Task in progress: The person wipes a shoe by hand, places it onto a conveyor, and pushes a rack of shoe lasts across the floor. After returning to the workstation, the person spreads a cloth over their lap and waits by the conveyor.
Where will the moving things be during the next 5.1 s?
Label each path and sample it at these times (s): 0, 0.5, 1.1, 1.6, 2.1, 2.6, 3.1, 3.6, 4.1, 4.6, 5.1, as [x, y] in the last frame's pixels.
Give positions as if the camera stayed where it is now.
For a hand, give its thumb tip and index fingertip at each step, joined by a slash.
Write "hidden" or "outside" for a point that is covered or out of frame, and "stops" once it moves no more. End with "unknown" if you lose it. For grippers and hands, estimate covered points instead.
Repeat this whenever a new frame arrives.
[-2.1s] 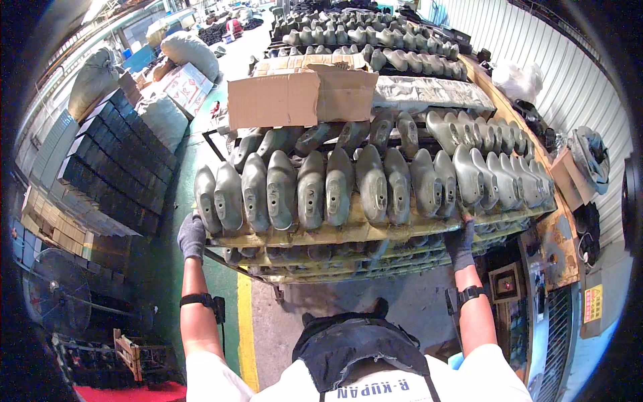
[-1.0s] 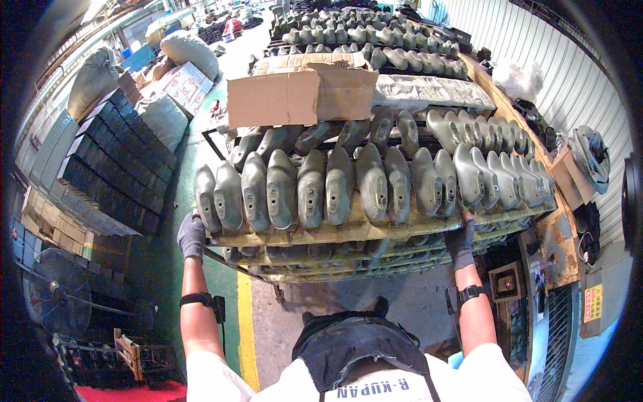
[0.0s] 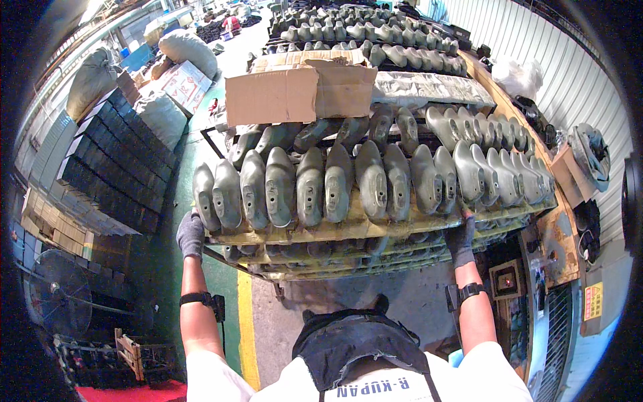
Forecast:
metal rack of shoe lasts: [357, 203] [356, 204] [356, 204] [356, 204] [355, 206] [358, 208] [409, 198] [373, 206] [367, 219] [508, 237] [508, 237]
left hand: [195, 207]/[196, 217] [195, 208]/[196, 217] [195, 207]/[197, 216] [194, 207]/[197, 217] [194, 208]/[197, 216] [198, 212]/[198, 215] [191, 216]/[197, 218] [195, 213]/[205, 209] [201, 216]/[202, 221] [190, 205]/[198, 210] [260, 245]/[260, 247]
right hand: [467, 211]/[456, 199] [467, 210]/[456, 199] [467, 210]/[456, 198] [466, 209]/[456, 198] [467, 211]/[456, 199] [462, 214]/[452, 206] [442, 217]/[435, 214] [455, 216]/[449, 213] [468, 224]/[455, 219] [378, 390]/[374, 394] outside

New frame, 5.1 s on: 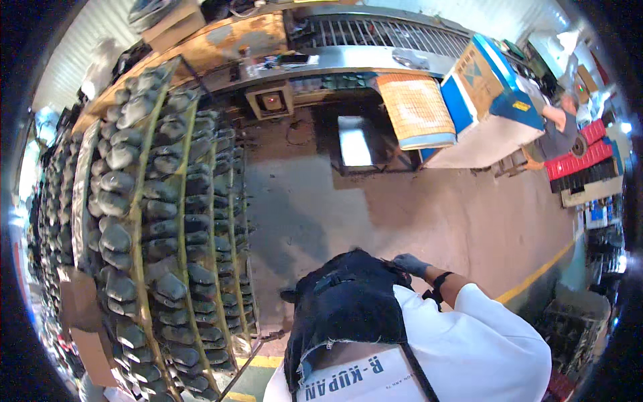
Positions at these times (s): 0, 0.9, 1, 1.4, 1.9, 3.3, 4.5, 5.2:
left hand: [201, 373]/[203, 373] [289, 197]/[291, 204] [301, 178]/[302, 185] [317, 166]/[317, 173] [372, 155]/[376, 163] [369, 123]/[370, 134] [398, 151]/[389, 158] [399, 184]/[395, 192]
right hand: [391, 262]/[393, 269] [402, 170]/[399, 179] [400, 145]/[403, 155] [372, 76]/[377, 81] [342, 68]/[330, 61] [344, 86]/[342, 84] [351, 70]/[341, 71] [336, 47]/[329, 47]

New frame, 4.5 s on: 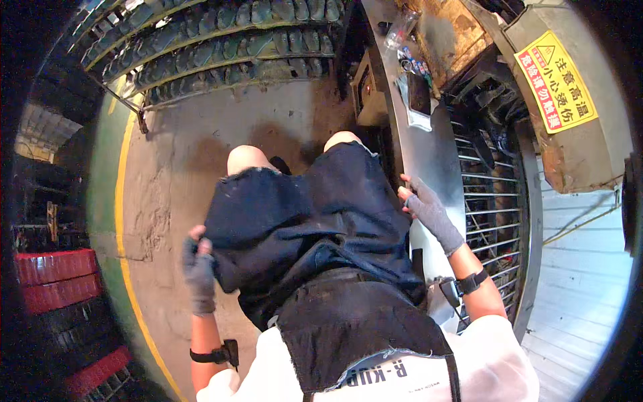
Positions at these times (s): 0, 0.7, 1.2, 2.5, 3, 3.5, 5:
left hand: [205, 243]/[198, 226] [141, 222]/[135, 213] [163, 199]/[166, 194] [287, 170]/[292, 161] [290, 183]/[294, 173] [289, 176]/[291, 170] [312, 154]/[303, 156]
right hand: [402, 192]/[405, 176] [438, 149]/[438, 137] [421, 135]/[426, 142] [423, 172]/[435, 151] [421, 170]/[433, 151] [424, 164]/[436, 147] [432, 152]/[443, 138]

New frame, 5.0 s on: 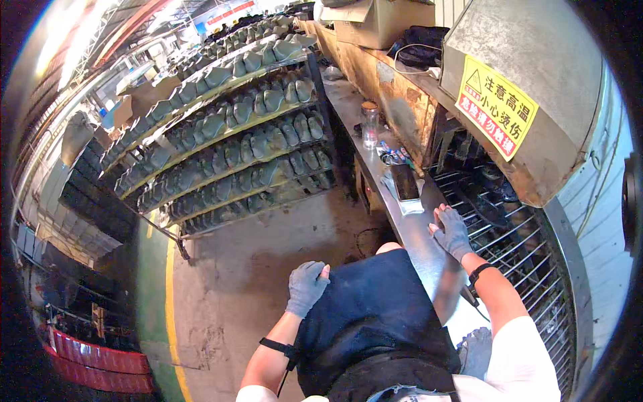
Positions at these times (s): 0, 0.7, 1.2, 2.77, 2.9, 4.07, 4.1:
left hand: [329, 269]/[322, 271] [328, 269]/[322, 272] [328, 269]/[322, 273] [329, 269]/[322, 273] [329, 269]/[322, 273] [320, 260]/[320, 267] [312, 258]/[318, 263]

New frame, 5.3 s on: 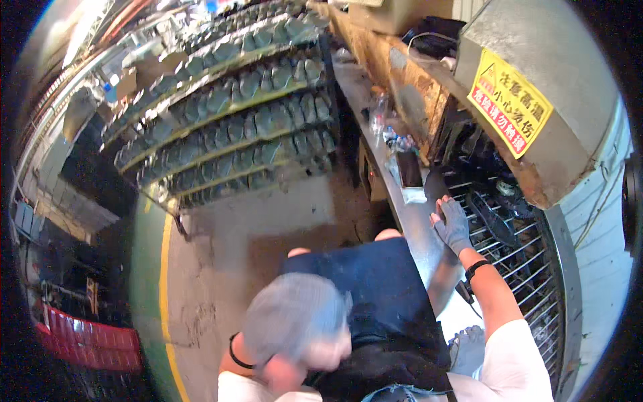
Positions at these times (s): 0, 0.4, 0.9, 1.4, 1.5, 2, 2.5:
left hand: [319, 367]/[321, 360] [337, 264]/[328, 264] [331, 255]/[322, 259] stops

